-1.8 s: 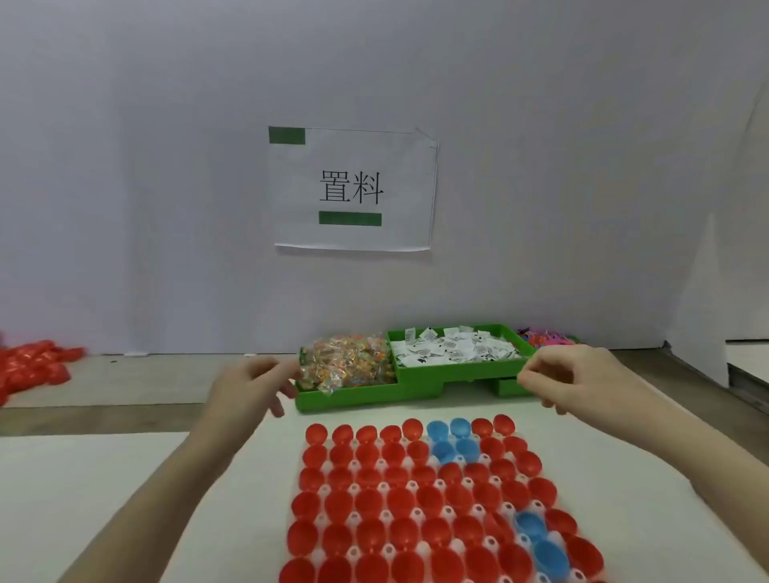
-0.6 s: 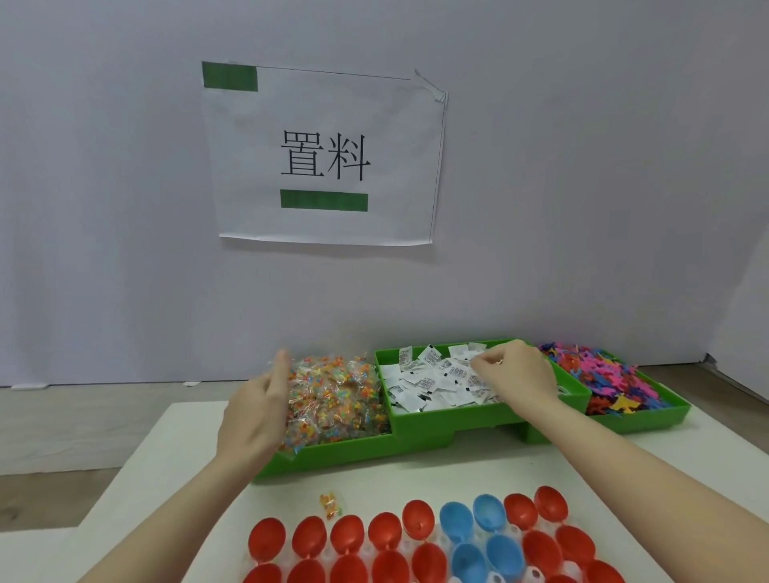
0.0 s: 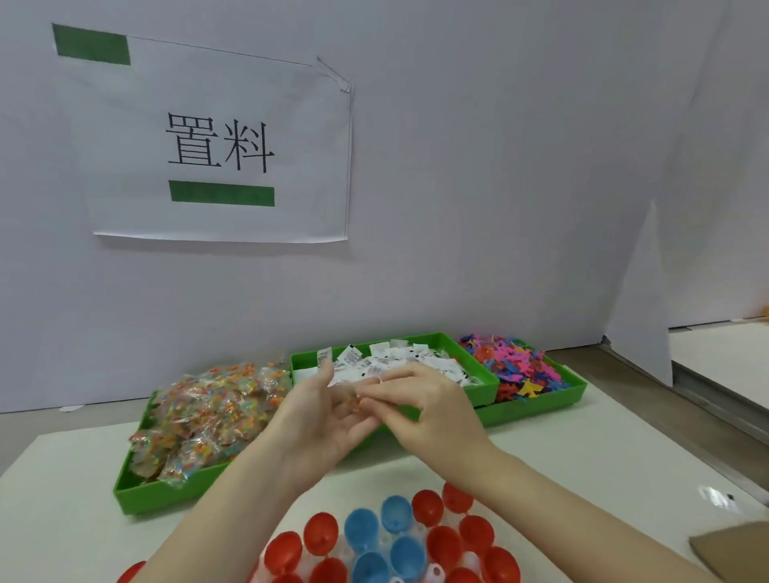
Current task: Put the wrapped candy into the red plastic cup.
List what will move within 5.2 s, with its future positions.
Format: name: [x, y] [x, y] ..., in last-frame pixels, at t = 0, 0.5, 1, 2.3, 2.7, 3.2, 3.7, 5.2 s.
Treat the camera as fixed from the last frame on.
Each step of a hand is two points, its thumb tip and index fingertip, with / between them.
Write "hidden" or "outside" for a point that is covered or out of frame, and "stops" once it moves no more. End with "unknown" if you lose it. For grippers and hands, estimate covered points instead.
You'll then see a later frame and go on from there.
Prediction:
white printed paper slip: [358, 386] [351, 421] [342, 433] [329, 429] [268, 520] [192, 582] [192, 513] [165, 580]
dark blue plastic toy: hidden hidden hidden [460, 287] [290, 483] [216, 537] [202, 500] [158, 573]
left hand: [347, 361]/[380, 386] [361, 415]/[376, 411] [352, 420]/[371, 441] [330, 407]/[366, 414] [271, 485]/[339, 461] [201, 523]/[259, 540] outside/[128, 554] [173, 493]/[170, 519]
right hand: [361, 398]/[351, 382] [527, 371]/[530, 360] [527, 370]/[535, 357] [449, 298]/[445, 294] [258, 515]/[241, 459] outside/[177, 570] [181, 537]/[186, 511] [305, 369]/[301, 371]

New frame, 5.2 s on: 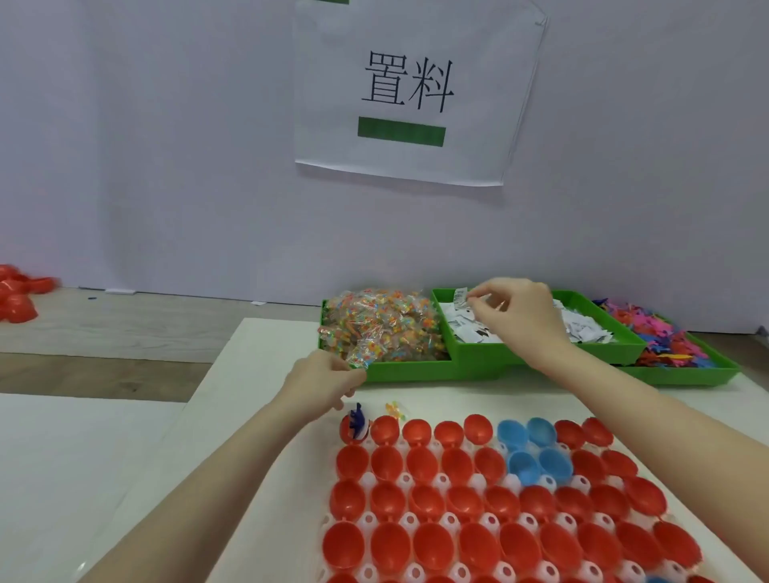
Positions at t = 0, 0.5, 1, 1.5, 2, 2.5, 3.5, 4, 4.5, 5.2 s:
orange wrapped candy: [394, 411] [384, 408] [416, 320] [455, 306] [458, 328] hidden hidden hidden hidden hidden
pink plastic toy: hidden hidden [678, 314] [583, 300] [603, 286] [534, 319] [591, 298] [502, 322] [404, 329] [394, 391]
white printed paper slip: hidden hidden hidden hidden [580, 281] [506, 331] [536, 348] [547, 366] [414, 361] [388, 402]
left hand: [362, 370]/[358, 389] [390, 404]/[389, 374] [416, 318]/[417, 335] [459, 306]/[459, 294] [461, 314]/[460, 313] [503, 300]/[549, 309] [541, 353]/[568, 339] [547, 384]/[592, 357] [416, 351]/[423, 330] [403, 420]/[391, 378]
right hand: [471, 295]/[464, 297] [633, 348]/[646, 336] [678, 312]/[676, 328] [560, 313]/[573, 314] [567, 278]/[574, 288] [486, 314]/[491, 321] [663, 299]/[586, 286] [527, 330]/[527, 330] [407, 349]/[402, 320] [390, 397]/[389, 393]

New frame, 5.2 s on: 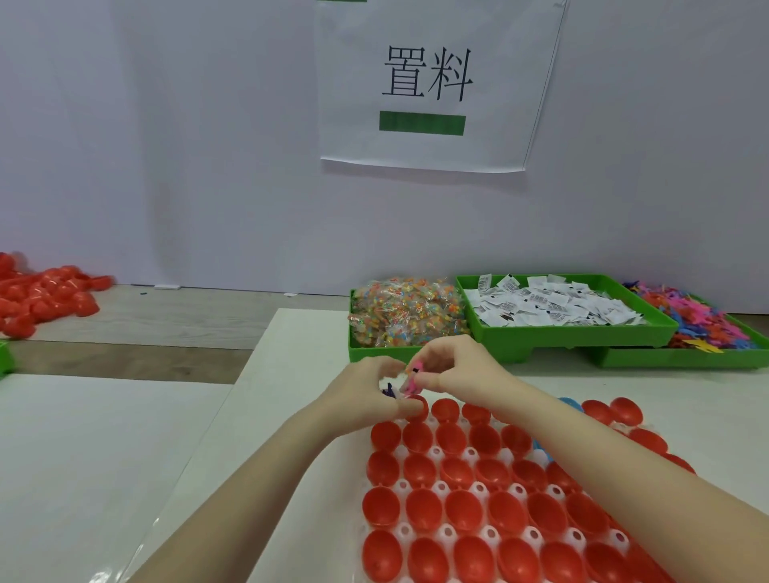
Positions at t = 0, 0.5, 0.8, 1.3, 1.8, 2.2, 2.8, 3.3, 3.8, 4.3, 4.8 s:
pink plastic toy: [415, 377] [420, 384] [415, 379] [413, 389] [417, 398] [419, 404] stops
orange wrapped candy: hidden hidden hidden hidden hidden hidden hidden hidden [369, 306] [385, 291] [403, 296]
left hand: [424, 403]/[411, 364] [430, 410]/[427, 387] [430, 411]/[422, 392] [430, 413]/[427, 380] [415, 409]/[414, 369] [418, 410]/[416, 374] [393, 314]/[367, 310] [381, 321]/[366, 308] [371, 297]/[367, 299] [387, 291]/[384, 294] [414, 301]/[409, 295]
right hand: [410, 382]/[409, 378] [413, 398]/[407, 391] [407, 390]/[402, 378] [407, 399]/[403, 391] [418, 411]/[402, 382] [419, 402]/[402, 378] [689, 332]/[692, 327] [676, 318]/[681, 312] [648, 269]/[619, 271] [572, 317]/[577, 315] [606, 273]/[619, 299]

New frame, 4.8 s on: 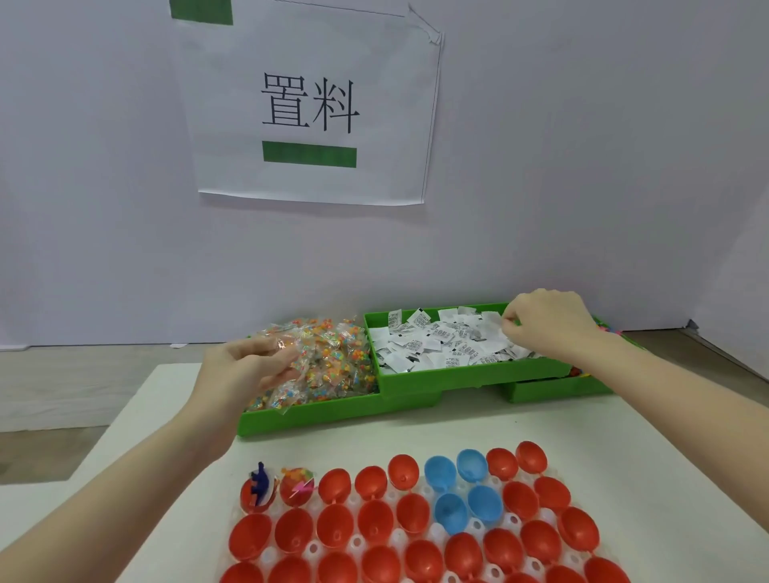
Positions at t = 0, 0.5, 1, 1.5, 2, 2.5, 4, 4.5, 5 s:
dark blue plastic toy: hidden hidden hidden [374, 430] [290, 394] [334, 447] [344, 479] stops
white printed paper slip: hidden [394, 363] [360, 411] [363, 434] [292, 381] [321, 456] hidden [340, 468] [340, 468]
orange wrapped candy: [286, 349] [382, 378] hidden hidden hidden hidden hidden hidden hidden
left hand: [298, 353]/[294, 346] [377, 371]/[388, 368] [366, 409]/[379, 396] [377, 414]/[390, 398] [285, 408]/[283, 392] [357, 490]/[335, 431] [356, 496]/[330, 474] [292, 352]/[276, 355] [288, 386]/[250, 366]
right hand: [506, 305]/[520, 331] [408, 357]/[402, 364] [415, 368]/[364, 312] [378, 413]/[376, 297] [289, 402]/[277, 379] [329, 461]/[332, 448] [328, 482]/[329, 439] [578, 311]/[574, 318] [565, 356]/[576, 345]

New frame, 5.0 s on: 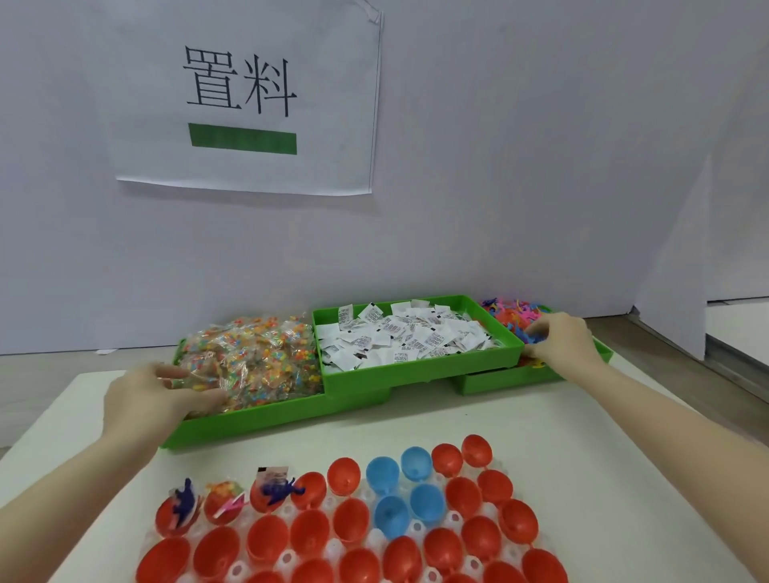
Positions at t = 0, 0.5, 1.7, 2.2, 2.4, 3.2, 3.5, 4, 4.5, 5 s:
light blue plastic toy: hidden [552, 304] [462, 302] [371, 324] [369, 333] [311, 414] [293, 391] [327, 434] [315, 452] [320, 477]
white printed paper slip: hidden hidden [443, 316] [305, 381] [299, 390] [288, 429] [275, 403] [315, 442] [300, 461] [307, 471]
left hand: [227, 390]/[185, 370] [223, 378]/[208, 363] [185, 348]/[194, 369] [296, 307]/[340, 357] [318, 373]/[343, 377] [302, 427]/[355, 398] [290, 375]/[328, 386] [316, 436]/[308, 428] [297, 468]/[292, 490] [322, 494]/[312, 482]
right hand: [517, 346]/[527, 334] [549, 302]/[547, 298] [449, 299]/[455, 311] [297, 356]/[309, 363] [292, 347]/[294, 356] [320, 371]/[287, 404] [283, 361]/[280, 350] [322, 415]/[316, 426] [309, 430]/[304, 441] [304, 458]/[301, 463]

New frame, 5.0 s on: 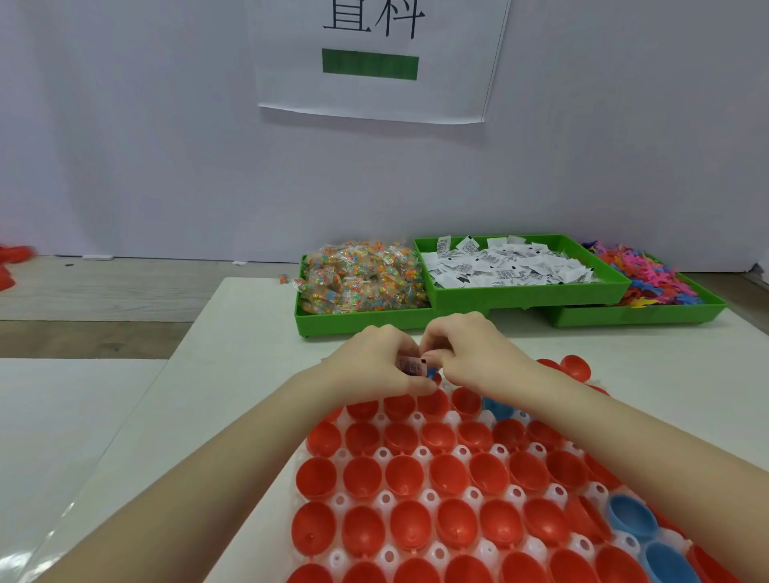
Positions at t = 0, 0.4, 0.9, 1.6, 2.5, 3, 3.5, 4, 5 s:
dark blue plastic toy: [404, 373] [404, 373] [404, 373] [404, 373] [402, 373] [399, 369] [392, 363] [397, 373] [397, 373]
white printed paper slip: [410, 365] [412, 360] [392, 364] [400, 329] [396, 363] [398, 362] [395, 364] stops
left hand: [437, 381]/[425, 374] [433, 365]/[423, 363] [409, 346]/[409, 348] [408, 344]/[392, 313] [401, 376]/[397, 348] [400, 377]/[397, 360] [410, 378]/[394, 366] [412, 338]/[392, 320] [317, 273]/[306, 284]
right hand: [418, 354]/[416, 358] [421, 360]/[409, 349] [398, 352]/[400, 346] [394, 340]/[392, 331] [388, 361]/[380, 341] [401, 366]/[378, 344] [383, 362]/[381, 339] [463, 277]/[460, 280] [653, 257]/[652, 262]

